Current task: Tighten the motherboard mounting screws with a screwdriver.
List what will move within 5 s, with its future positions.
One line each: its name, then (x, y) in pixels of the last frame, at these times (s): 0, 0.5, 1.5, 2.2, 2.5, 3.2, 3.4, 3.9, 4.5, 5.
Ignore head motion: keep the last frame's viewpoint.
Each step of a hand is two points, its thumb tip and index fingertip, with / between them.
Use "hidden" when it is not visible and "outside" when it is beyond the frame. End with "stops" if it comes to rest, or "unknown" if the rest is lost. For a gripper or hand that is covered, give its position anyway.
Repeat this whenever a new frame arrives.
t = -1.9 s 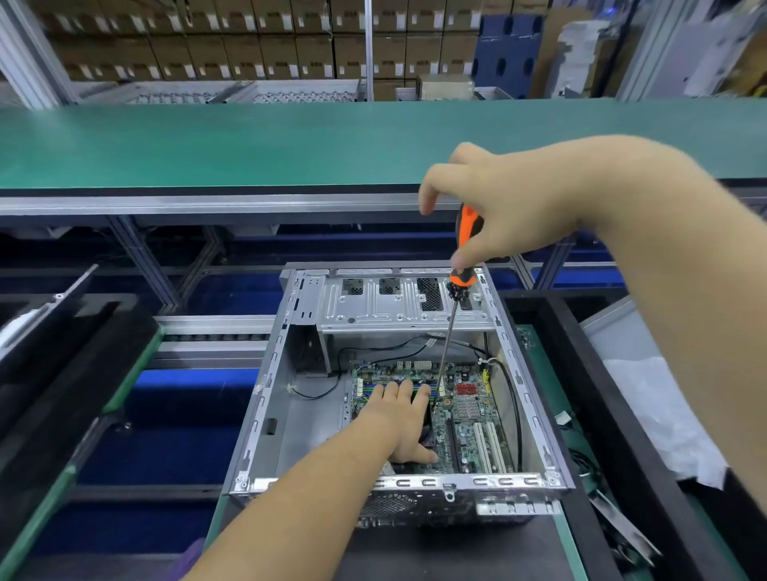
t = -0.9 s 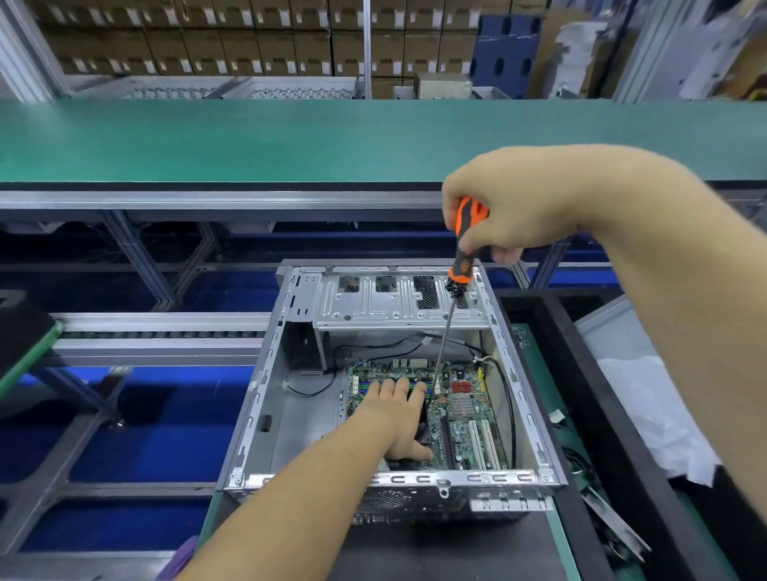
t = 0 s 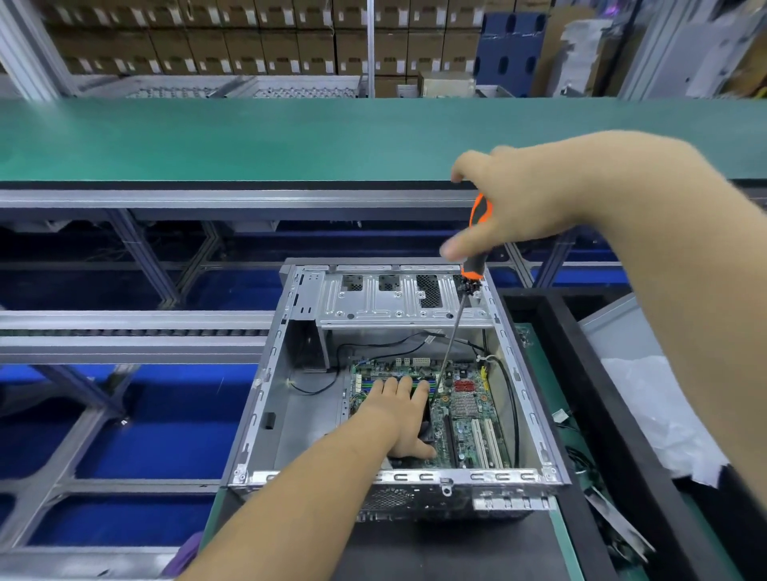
orange and black screwdriver: (471, 273) (469, 275) (464, 277) (460, 276) (457, 278) (491, 292) (485, 297) (488, 296) (476, 310) (468, 314)
right hand: (443, 251)/(476, 206) (463, 261)/(459, 227) (467, 250)/(453, 232) (436, 240)/(469, 231) (423, 250)/(449, 228) (480, 240)/(490, 238) (476, 249)/(483, 245) (478, 247)/(488, 244) (452, 264)/(486, 254) (433, 286)/(443, 258)

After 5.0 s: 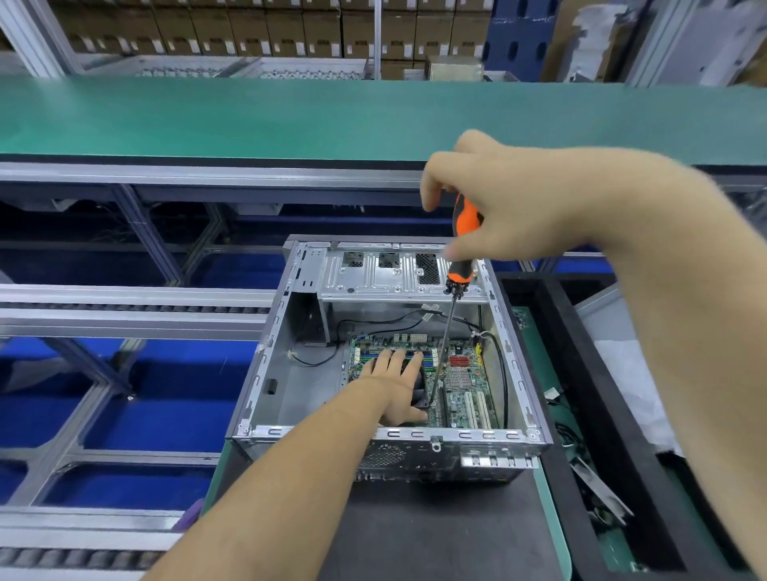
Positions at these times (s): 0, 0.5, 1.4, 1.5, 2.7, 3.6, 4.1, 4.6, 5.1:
orange and black screwdriver: (459, 277) (479, 272) (456, 271) (466, 273) (464, 276) (462, 276) (470, 273) (453, 275) (473, 273)
left hand: (428, 414)/(418, 350) (434, 409)/(419, 352) (416, 425)/(418, 352) stops
right hand: (427, 249)/(437, 224) (448, 220)/(500, 225) (445, 239)/(453, 223) (434, 225)/(481, 224) (438, 247)/(465, 207) (456, 244)/(459, 223) (440, 217)/(498, 223) (437, 246)/(438, 220) (440, 226)/(497, 226)

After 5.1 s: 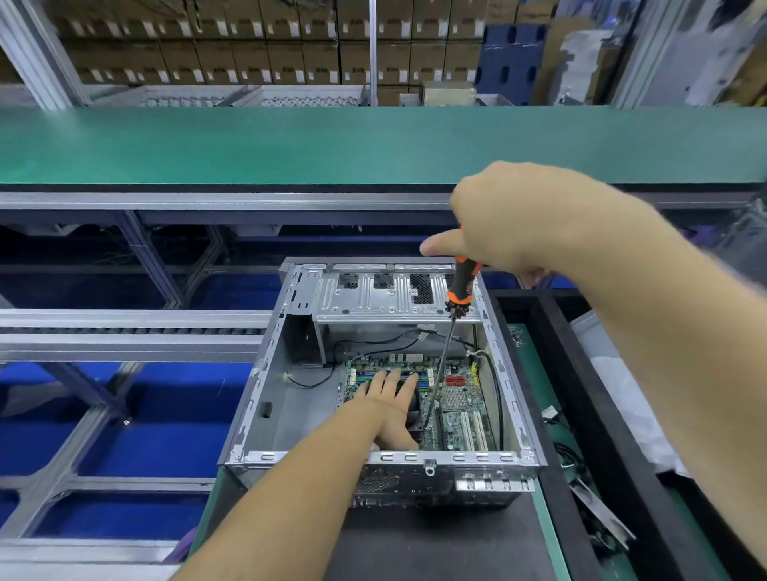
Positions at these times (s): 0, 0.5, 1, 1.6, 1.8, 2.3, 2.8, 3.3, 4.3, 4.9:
orange and black screwdriver: (459, 297) (448, 300) (462, 297) (446, 304) (478, 296) (425, 254) (362, 263) (355, 273) stops
left hand: (410, 445)/(415, 373) (413, 447)/(415, 373) (411, 448)/(414, 373) (409, 447)/(413, 373) (410, 446)/(414, 373) (359, 368)/(368, 356) (366, 436)/(359, 444) (352, 468)/(350, 471) stops
right hand: (425, 252)/(481, 251) (447, 276)/(438, 250) (426, 252)/(475, 246) (425, 272)/(439, 262) (455, 243)/(521, 249) (396, 208)/(405, 182) (342, 207)/(351, 189) (331, 220)/(340, 205) (336, 221)/(345, 206) (340, 220)/(347, 204)

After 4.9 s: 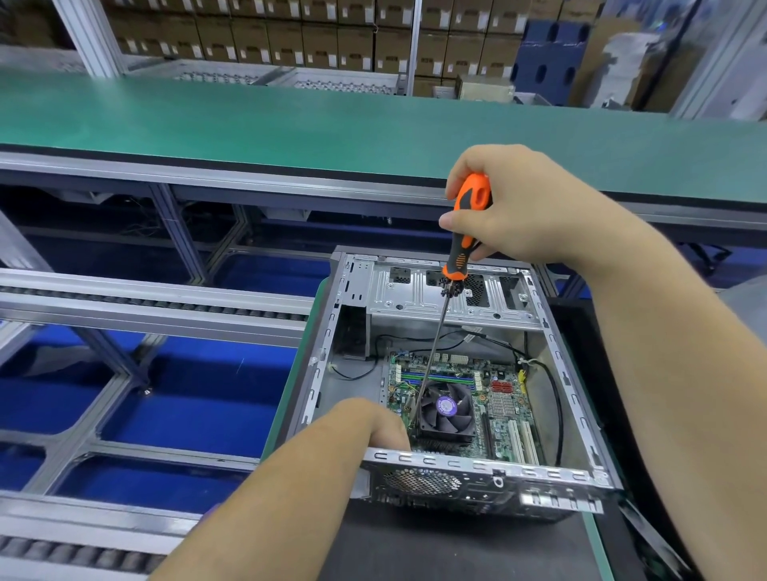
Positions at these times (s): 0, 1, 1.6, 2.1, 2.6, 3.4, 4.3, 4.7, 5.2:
orange and black screwdriver: (454, 273) (441, 300) (430, 298) (446, 289) (435, 300) (473, 294) (445, 289) (423, 295) (431, 291)
left hand: (400, 469)/(395, 471) (440, 433)/(431, 370) stops
right hand: (440, 215)/(450, 198) (400, 257)/(461, 247) (405, 253)/(419, 242) (412, 224)/(469, 219) (408, 253)/(417, 246) (452, 251)/(487, 238) (419, 231)/(423, 212) (415, 227)/(384, 195) (396, 216)/(400, 206)

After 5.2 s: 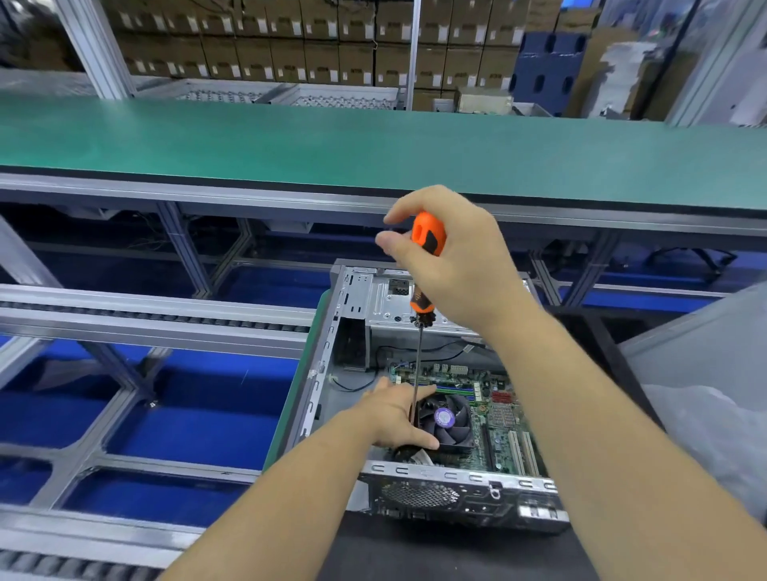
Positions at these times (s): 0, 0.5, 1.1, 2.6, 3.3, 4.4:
orange and black screwdriver: (422, 305) (430, 307) (430, 309) (422, 307) (428, 316) (457, 307)
left hand: (439, 446)/(435, 384) (420, 441)/(432, 385) (400, 457)/(393, 453) (371, 461)/(367, 458) (423, 437)/(423, 376) (438, 452)/(429, 388)
right hand: (386, 234)/(390, 225) (399, 261)/(431, 260) (421, 277)/(412, 259) (399, 270)/(406, 252) (405, 277)/(392, 260) (426, 266)/(464, 245)

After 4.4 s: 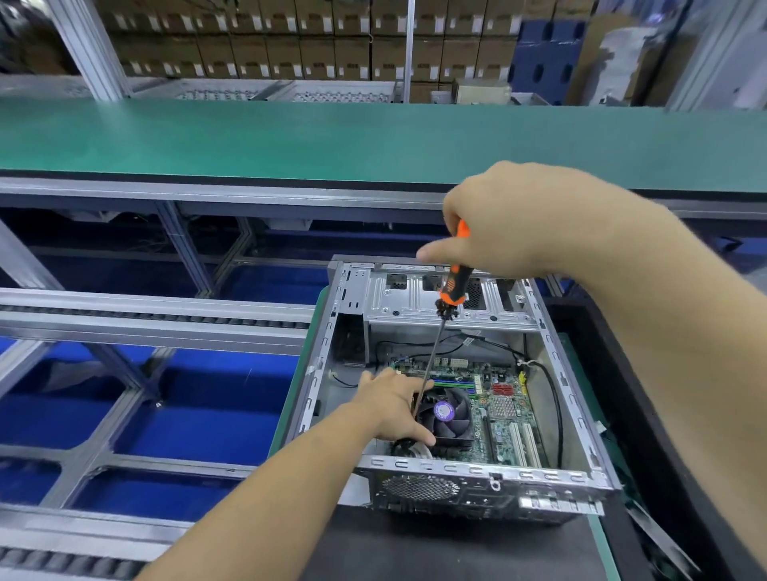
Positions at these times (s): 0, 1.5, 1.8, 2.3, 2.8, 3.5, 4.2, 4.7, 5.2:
orange and black screwdriver: (451, 297) (441, 294) (421, 298) (434, 295) (428, 277) (506, 278) (512, 286) (562, 262) (559, 259)
left hand: (438, 443)/(429, 381) (438, 445)/(428, 381) (437, 444)/(429, 381) (439, 446)/(429, 382) (442, 447)/(430, 369) (491, 287)/(501, 273) (484, 295)/(491, 296) (385, 357)/(389, 348) (386, 362)/(393, 352)
right hand: (418, 256)/(457, 234) (406, 249)/(452, 240) (405, 264)/(393, 240) (382, 216)/(462, 232) (413, 239)/(419, 206) (518, 236)/(537, 245) (530, 247)/(545, 257) (595, 222)/(608, 234) (592, 219)/(605, 229)

